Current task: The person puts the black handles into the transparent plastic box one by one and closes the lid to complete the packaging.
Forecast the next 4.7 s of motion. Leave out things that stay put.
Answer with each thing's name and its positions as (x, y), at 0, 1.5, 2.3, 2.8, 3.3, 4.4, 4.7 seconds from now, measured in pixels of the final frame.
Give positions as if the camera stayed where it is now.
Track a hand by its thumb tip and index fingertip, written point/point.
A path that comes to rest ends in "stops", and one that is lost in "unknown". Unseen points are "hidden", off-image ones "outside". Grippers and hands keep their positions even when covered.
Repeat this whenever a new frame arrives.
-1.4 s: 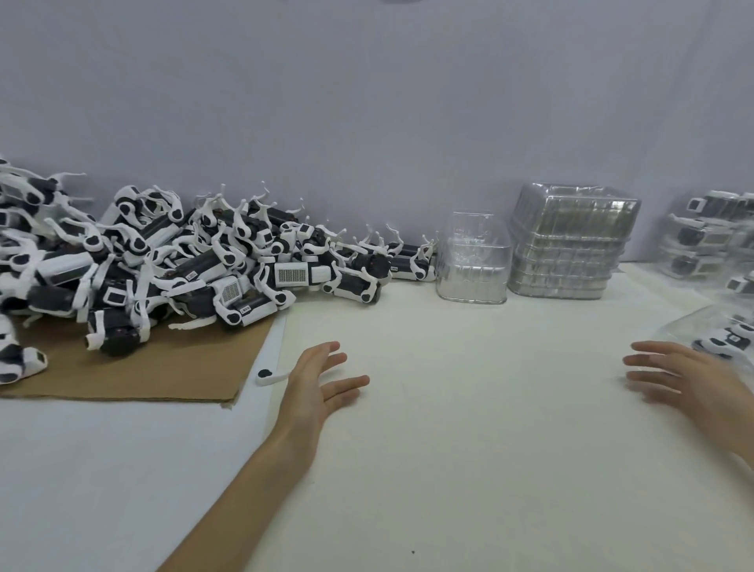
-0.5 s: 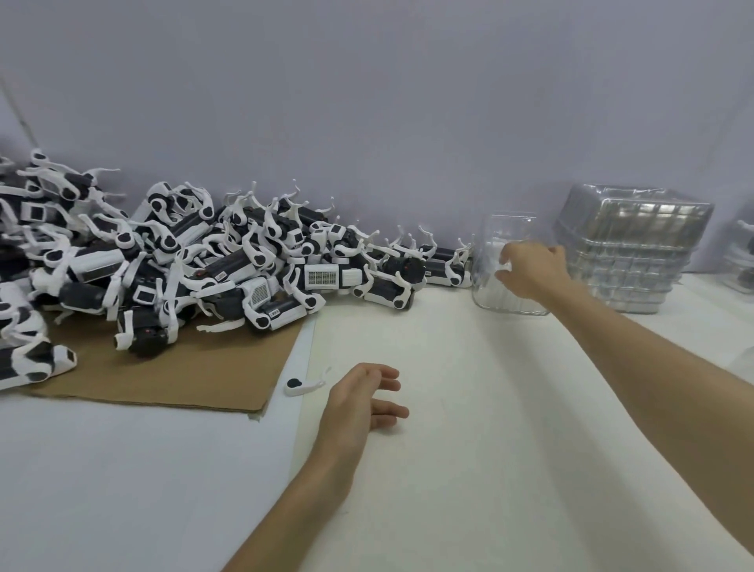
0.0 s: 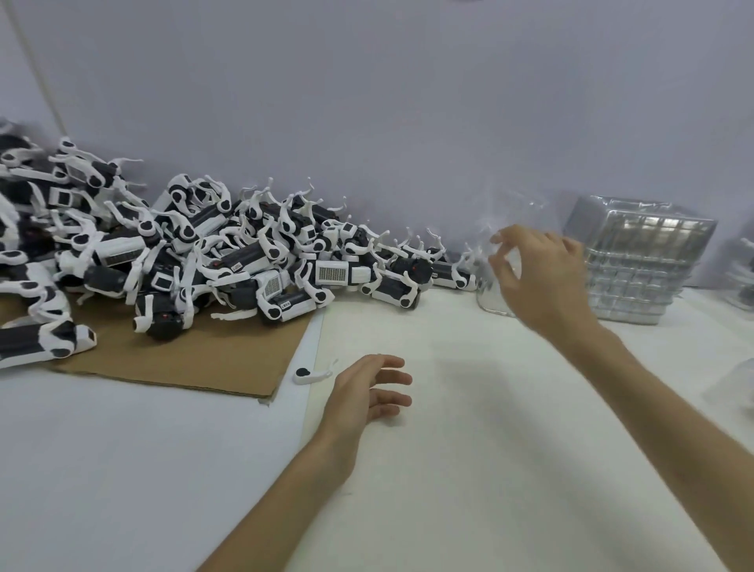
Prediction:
clear plastic tray: (516, 230) (509, 320) (448, 366) (429, 377) (454, 424) stops
black and white robot dog toy: (404, 268) (404, 268) (404, 268) (404, 268) (404, 268) (496, 226) (500, 308)
left hand: (378, 359)/(404, 368) (420, 372)/(438, 380) (358, 338)/(360, 337) (343, 334)/(336, 314) (388, 372)/(396, 342) (382, 370)/(397, 347) (390, 373)/(401, 348)
right hand: (495, 256)/(494, 243) (488, 352)/(482, 323) (503, 344)/(475, 323) (499, 357)/(486, 331) (471, 312)/(471, 299) (518, 254)/(517, 237) (524, 328)/(526, 317)

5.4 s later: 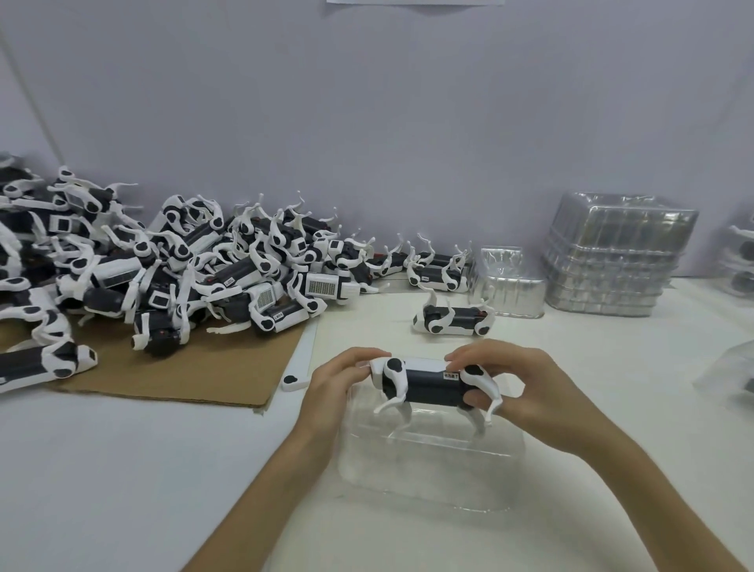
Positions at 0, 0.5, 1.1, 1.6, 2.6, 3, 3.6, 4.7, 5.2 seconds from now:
clear plastic tray: (431, 442) (434, 442) (442, 438) (439, 422) (430, 360) (426, 364) (430, 361) (443, 394) (610, 451)
black and white robot dog toy: (434, 384) (442, 394) (442, 404) (438, 393) (427, 355) (422, 355) (427, 353) (443, 373) (596, 431)
left hand: (369, 374)/(391, 358) (369, 375)/(395, 361) (398, 402)/(407, 375) (411, 395)/(382, 334) (416, 398)/(354, 318) (410, 384)/(354, 311) (407, 377)/(346, 302) (407, 372)/(386, 340) (393, 386)/(413, 374)
right hand: (465, 396)/(452, 372) (476, 407)/(455, 384) (484, 411)/(451, 390) (482, 385)/(479, 343) (476, 356)/(481, 312) (469, 363)/(480, 315) (466, 368)/(488, 311) (447, 377)/(439, 392) (464, 417)/(459, 367)

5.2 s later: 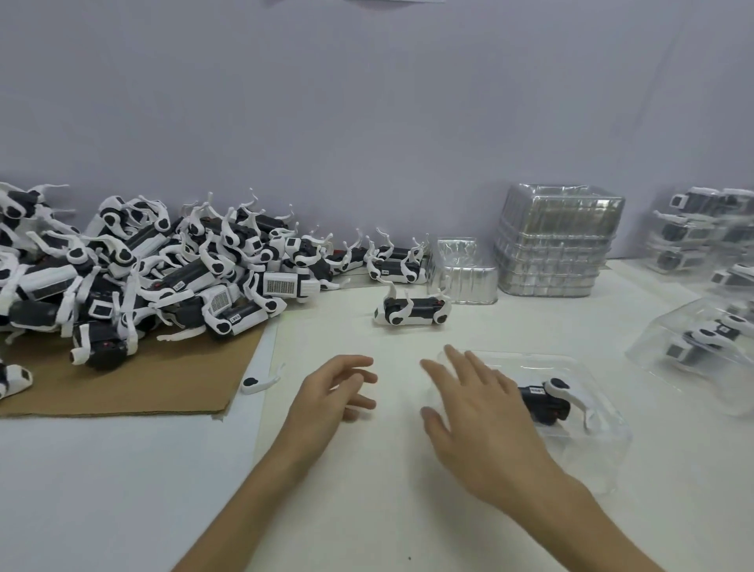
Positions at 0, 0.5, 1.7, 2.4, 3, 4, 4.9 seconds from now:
clear plastic tray: (548, 419) (600, 382) (621, 335) stops
black and white robot dog toy: (536, 402) (606, 363) (634, 326) stops
short stack of clear plastic trays: (464, 271) (464, 271) (464, 271) (455, 269) (452, 270) (358, 325) (367, 328)
left hand: (354, 378)/(373, 365) (360, 379)/(377, 370) (366, 381)/(378, 372) (362, 384)/(377, 378) (361, 384)/(377, 375) (354, 349)/(380, 335) (372, 372)/(389, 374)
right hand: (422, 402)/(417, 355) (544, 384)/(512, 341) (580, 344)/(568, 328) (459, 292)/(457, 267) (453, 264)/(457, 256) (391, 362)/(391, 309) (373, 381)/(395, 308)

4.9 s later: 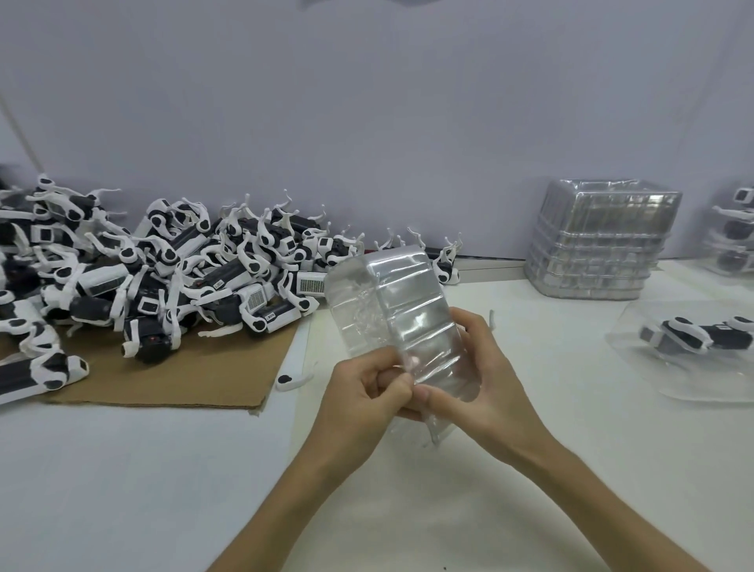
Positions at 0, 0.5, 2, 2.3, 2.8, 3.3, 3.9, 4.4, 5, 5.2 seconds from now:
short stack of clear plastic trays: (403, 330) (399, 333) (401, 335) (397, 336) (411, 336) (411, 336) (380, 342) (388, 344) (413, 360) (414, 358)
left hand: (407, 375)/(424, 377) (410, 384)/(433, 383) (422, 366)/(424, 375) (428, 363)/(440, 348) (427, 363)/(445, 377) (425, 364)/(449, 385) (395, 351)/(411, 344) (421, 356)/(445, 348) (375, 341)/(421, 338) (383, 336)/(429, 336)
right hand: (408, 384)/(431, 310) (398, 392)/(427, 310) (431, 380)/(439, 300) (409, 383)/(433, 298) (422, 374)/(441, 305) (440, 372)/(445, 308) (439, 347)/(429, 322) (434, 365)/(435, 354) (415, 389)/(411, 365) (424, 376)/(410, 339)

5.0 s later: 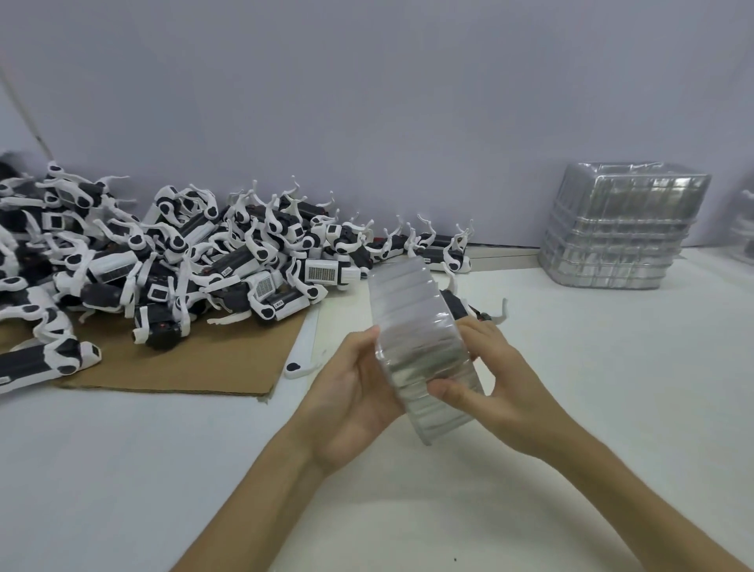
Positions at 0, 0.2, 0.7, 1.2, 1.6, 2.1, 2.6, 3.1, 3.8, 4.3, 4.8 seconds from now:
short stack of clear plastic trays: (424, 348) (426, 346) (440, 343) (437, 339) (535, 286) (550, 265) (561, 200) (508, 263) (516, 264) stops
clear plastic tray: hidden hidden hidden hidden (342, 305) (356, 314) (351, 325) (356, 322) (431, 342) (415, 287) (404, 323)
left hand: (385, 328)/(432, 327) (394, 324)/(440, 324) (416, 339)/(440, 332) (421, 339)/(428, 334) (294, 292)/(309, 287) (282, 300)/(300, 305) (277, 310)/(288, 308) (281, 305)/(295, 318) (426, 384)/(425, 392) (401, 331)/(417, 323) (405, 344)/(408, 336)
right hand: (426, 379)/(422, 353) (435, 365)/(422, 327) (445, 345)/(435, 318) (448, 349)/(439, 312) (568, 281)/(560, 280) (621, 265)/(613, 253) (549, 237)/(560, 215) (530, 276)/(507, 250) (458, 285)/(420, 324) (428, 345)/(433, 317) (413, 349)/(417, 329)

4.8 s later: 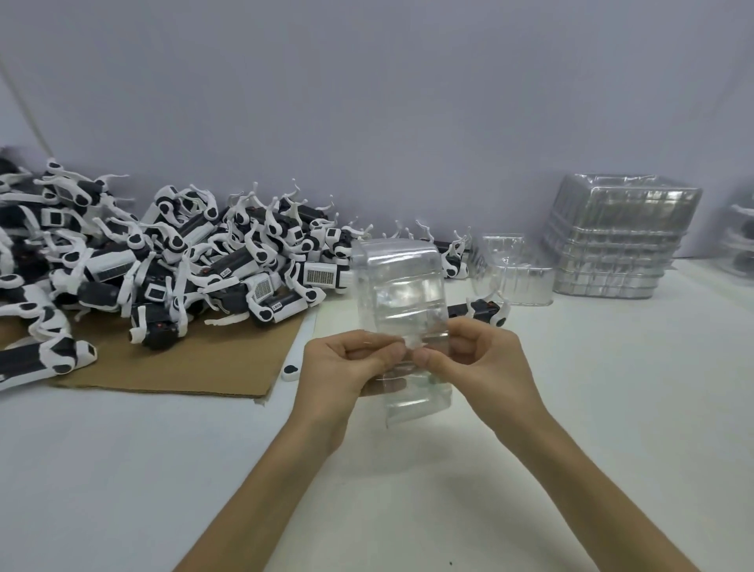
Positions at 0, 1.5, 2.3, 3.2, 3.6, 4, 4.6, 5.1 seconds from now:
black and white robot dog toy: (475, 313) (475, 313) (475, 313) (475, 313) (458, 316) (449, 308) (536, 317) (514, 283)
clear plastic tray: (403, 328) (402, 334) (407, 339) (458, 442) (446, 427) stops
clear plastic tray: hidden (550, 185) (508, 237) stops
left hand: (404, 348)/(407, 341) (344, 327)/(354, 338) (348, 335)/(362, 345) (402, 379)/(412, 361) (381, 376)/(390, 353) (380, 376)/(391, 355) (382, 375)/(392, 357) (384, 361)/(394, 352)
right hand: (412, 353)/(416, 333) (533, 199)/(531, 183) (454, 348)/(466, 343) (484, 335)/(465, 330) (475, 323)/(453, 289) (449, 317)/(451, 257) (530, 296)/(516, 298) (518, 286)/(495, 270)

